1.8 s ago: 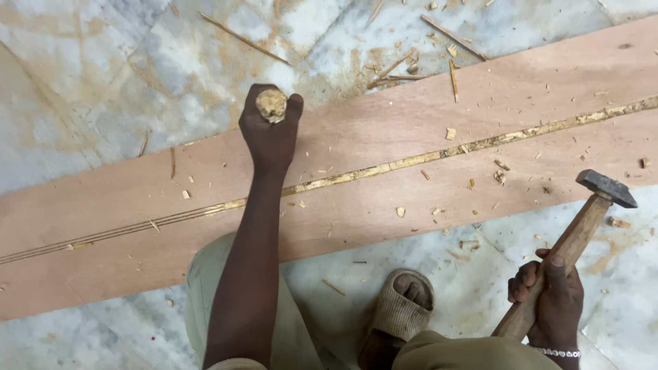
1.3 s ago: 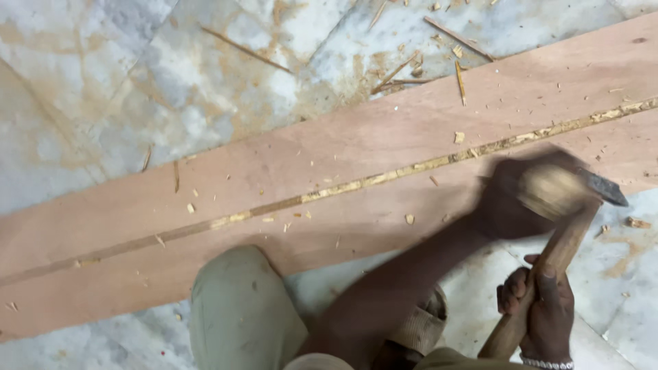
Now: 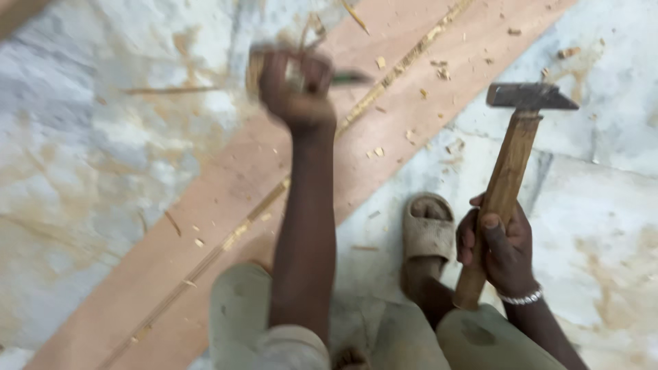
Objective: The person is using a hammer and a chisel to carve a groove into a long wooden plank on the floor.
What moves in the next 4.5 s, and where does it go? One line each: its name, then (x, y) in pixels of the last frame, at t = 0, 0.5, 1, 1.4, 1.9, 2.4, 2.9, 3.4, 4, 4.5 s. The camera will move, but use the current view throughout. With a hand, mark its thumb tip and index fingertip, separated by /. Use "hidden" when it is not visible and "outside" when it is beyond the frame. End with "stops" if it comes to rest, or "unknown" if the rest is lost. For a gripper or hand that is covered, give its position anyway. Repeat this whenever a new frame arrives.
wooden-handled hammer: (506, 185) (511, 183) (468, 183) (466, 176) (472, 178) (455, 156) (436, 154) (455, 152) (418, 164) (436, 164)
chisel with frayed wooden handle: (306, 75) (280, 165) (281, 148) (313, 128) (325, 122) (339, 128) (347, 127) (350, 126) (351, 133) (331, 129)
left hand: (269, 53)/(293, 64) (292, 146)/(277, 144) (304, 133)/(293, 137) (352, 105)/(332, 126) (357, 98)/(336, 120) (365, 114)/(348, 126) (373, 118)/(360, 122) (373, 121)/(361, 108) (374, 126)/(355, 117) (364, 117)/(345, 124)
right hand: (491, 220)/(474, 208) (503, 200)/(485, 191) (454, 206)/(449, 197) (457, 194)/(448, 187) (462, 196)/(451, 188) (450, 172)/(442, 172) (448, 157)/(445, 156) (442, 164)/(443, 176) (422, 168)/(419, 170) (427, 174)/(434, 181)

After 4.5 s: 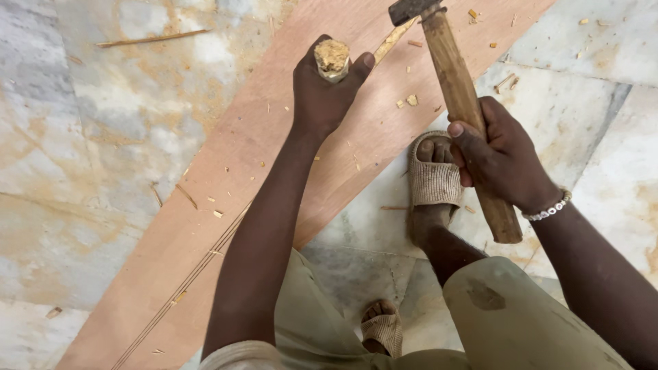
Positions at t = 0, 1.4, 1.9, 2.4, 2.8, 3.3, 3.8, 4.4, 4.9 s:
wooden-handled hammer: (465, 111) (472, 124) (515, 97) (602, 47) (532, 19) (604, 12) (515, 48) (473, 107) (460, 95)
chisel with frayed wooden handle: (329, 77) (340, 80) (345, 91) (340, 97) (329, 102) (332, 109) (291, 133) (276, 78) (297, 96)
left hand: (369, 57)/(345, 69) (364, 72)/(345, 55) (366, 80)/(341, 49) (372, 83)/(348, 71) (369, 85)/(349, 71) (367, 90)/(349, 74) (323, 115)/(304, 95) (308, 53)/(297, 69) (340, 70)/(321, 86)
right hand: (451, 125)/(461, 133) (460, 141)/(468, 144) (502, 112)/(505, 113) (546, 58)/(552, 65) (518, 45)/(518, 52) (581, 16)/(565, 31) (500, 62)/(495, 73) (463, 117)/(458, 125) (457, 121)/(450, 125)

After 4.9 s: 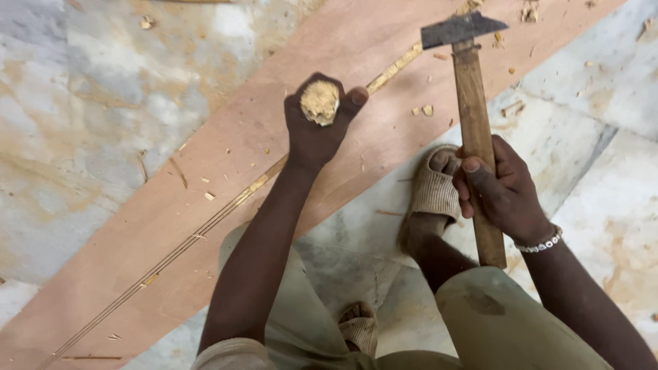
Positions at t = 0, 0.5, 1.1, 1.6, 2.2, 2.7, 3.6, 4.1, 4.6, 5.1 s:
wooden-handled hammer: (476, 134) (481, 128) (456, 144) (480, 128) (547, 103) (479, 144) (474, 150) (452, 158) outside outside
chisel with frayed wooden handle: (319, 111) (331, 106) (351, 90) (350, 98) (359, 90) (363, 93) (349, 116) (345, 122) (336, 118) (329, 111)
left hand: (367, 93)/(344, 104) (375, 78)/(352, 95) (391, 71)/(369, 87) (389, 78)/(367, 95) (401, 83)/(382, 63) (399, 89)/(386, 74) (389, 104)/(379, 70) (381, 115)/(377, 89) (376, 99)/(363, 83) (374, 97)/(360, 53)
right hand: (470, 159)/(461, 159) (474, 153)/(465, 158) (451, 163)/(446, 166) (478, 149)/(466, 150) (509, 146)/(502, 141) (492, 124)/(473, 138) (466, 166)/(464, 164) (439, 179)/(443, 183) outside outside

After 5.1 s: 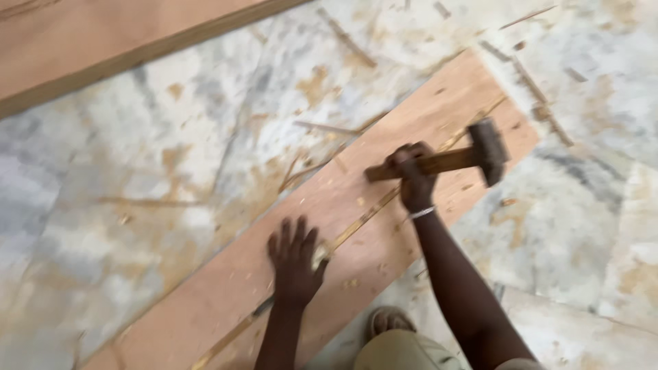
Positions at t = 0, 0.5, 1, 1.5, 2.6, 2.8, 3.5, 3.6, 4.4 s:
wooden-handled hammer: (442, 162) (489, 71) (295, 86) (265, 45) (259, 77) (317, 143) (443, 222) (465, 211) (427, 226)
chisel with frayed wooden handle: (295, 277) (298, 277) (307, 283) (302, 285) (305, 283) (291, 285) (338, 241) (362, 238) (319, 231)
left hand: (328, 264)/(316, 236) (327, 260)/(316, 233) (336, 271)/(326, 248) (325, 271)/(316, 254) (332, 263)/(321, 252) (330, 258)/(319, 243) (371, 230)/(362, 214) (396, 227)/(388, 215) (356, 214)/(344, 201)
right hand: (401, 159)/(408, 163) (437, 72)/(445, 80) (270, 93)/(279, 97) (274, 62)/(286, 64) (245, 100)/(246, 103) (302, 164)/(309, 166) (435, 228)/(428, 215) (454, 213)/(446, 195) (432, 240)/(420, 239)

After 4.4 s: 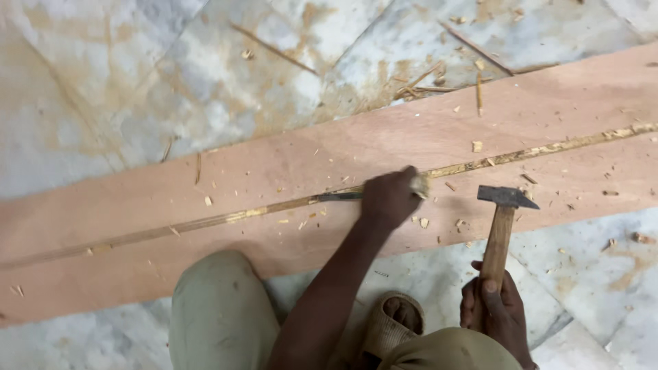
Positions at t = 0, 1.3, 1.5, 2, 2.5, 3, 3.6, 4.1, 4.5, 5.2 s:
wooden-handled hammer: (496, 259) (466, 257) (563, 264) (469, 251) (576, 249) (450, 242) (570, 260) (549, 262) (497, 274) (523, 277)
chisel with frayed wooden handle: (374, 191) (377, 189) (373, 188) (371, 184) (368, 186) (365, 180) (363, 190) (353, 195) (320, 166) (413, 187)
left hand: (423, 198)/(419, 177) (420, 192)/(410, 178) (418, 190)/(408, 177) (417, 187)/(407, 173) (414, 187)/(403, 174) (411, 185)/(400, 170) (412, 194)/(404, 146) (399, 196)/(395, 163) (354, 152)/(334, 151) (462, 194)/(458, 172)
right hand: (491, 278)/(476, 265) (489, 265)/(476, 261) (533, 259)/(512, 251) (468, 259)/(459, 256) (530, 251)/(513, 246) (442, 249)/(442, 251) (546, 249)/(529, 241) (544, 257)/(527, 260) (496, 272)/(479, 273) (516, 280)/(498, 277)

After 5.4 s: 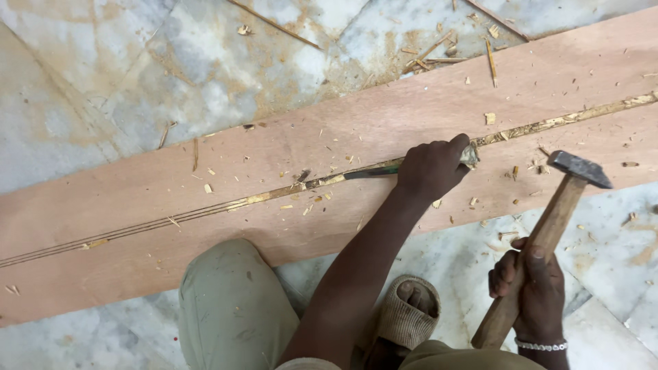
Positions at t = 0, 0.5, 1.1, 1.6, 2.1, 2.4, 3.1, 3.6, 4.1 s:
wooden-handled hammer: (540, 247) (586, 238) (612, 260) (477, 248) (548, 251) (538, 249) (544, 241) (568, 229) (532, 243)
chisel with frayed wooden handle: (413, 164) (416, 164) (410, 165) (366, 169) (422, 168) (413, 168) (415, 159) (379, 174) (402, 167)
left hand: (468, 168)/(462, 146) (469, 171)/(464, 150) (462, 169)/(455, 149) (440, 175)/(429, 155) (468, 173)/(468, 154) (466, 170)/(467, 147) (465, 162)/(463, 143) (430, 170)/(427, 156) (454, 168)/(452, 147)
right hand: (540, 249)/(518, 245) (583, 248)/(555, 244) (590, 244)/(567, 239) (475, 247)/(471, 254) (544, 251)/(523, 253) (535, 250)/(514, 251) (541, 241)/(519, 241) (545, 234)/(525, 231) (528, 247)/(503, 244)

